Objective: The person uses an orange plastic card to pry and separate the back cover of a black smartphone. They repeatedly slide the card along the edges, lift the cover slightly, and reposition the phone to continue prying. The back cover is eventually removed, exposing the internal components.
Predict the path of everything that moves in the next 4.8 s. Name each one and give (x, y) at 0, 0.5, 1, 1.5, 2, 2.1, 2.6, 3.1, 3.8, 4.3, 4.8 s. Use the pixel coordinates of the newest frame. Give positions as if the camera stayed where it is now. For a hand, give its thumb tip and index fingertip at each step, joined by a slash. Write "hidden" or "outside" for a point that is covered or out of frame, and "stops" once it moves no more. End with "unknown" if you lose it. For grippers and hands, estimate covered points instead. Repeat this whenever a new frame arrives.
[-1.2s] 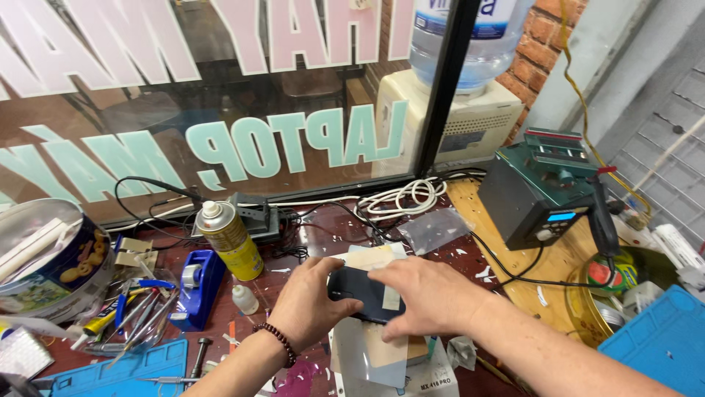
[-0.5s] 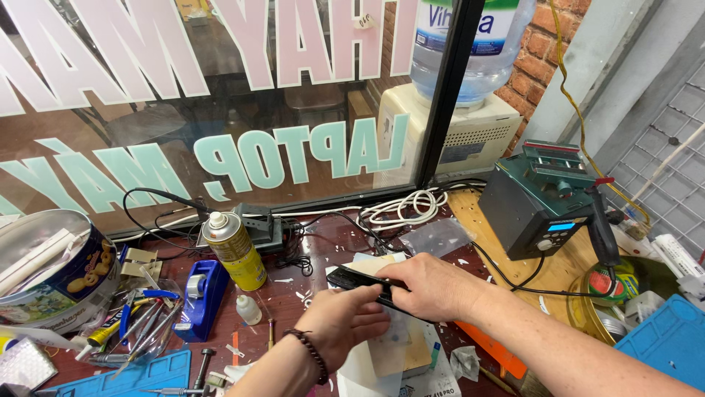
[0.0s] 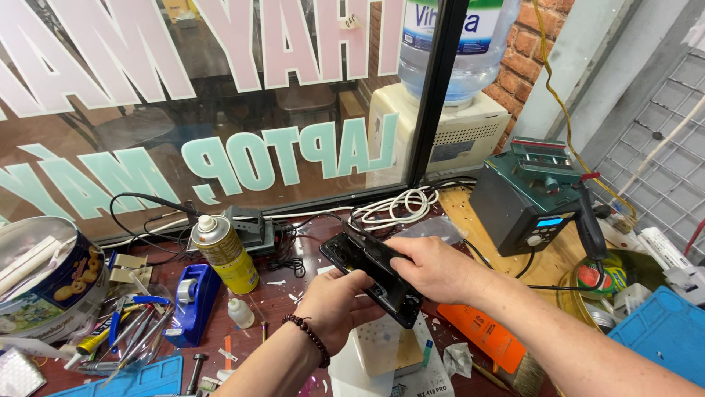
black smartphone body: (366, 282) (367, 274) (361, 270) (356, 267) (365, 267) (364, 267) (366, 279) (379, 281) stops
black phone back cover: (380, 260) (401, 248) (405, 242) (405, 241) (413, 248) (412, 247) (414, 253) (421, 262) stops
left hand: (369, 279)/(373, 271) (359, 272)/(365, 267) (346, 258)/(370, 256) (361, 254)/(373, 246) (367, 250)/(379, 246) (367, 248)/(378, 244) (373, 273)/(377, 258) (386, 289)/(387, 262) (379, 292)/(390, 269) (379, 295)/(390, 272) (379, 295)/(385, 267)
right hand: (396, 262)/(381, 255) (405, 254)/(383, 251) (406, 246)/(386, 246) (413, 241)/(390, 234) (416, 249)/(392, 239) (419, 251)/(397, 236) (417, 256)/(400, 253) (406, 258)/(397, 263) (413, 261)/(399, 261) (410, 262)/(398, 261) (407, 264)/(398, 263)

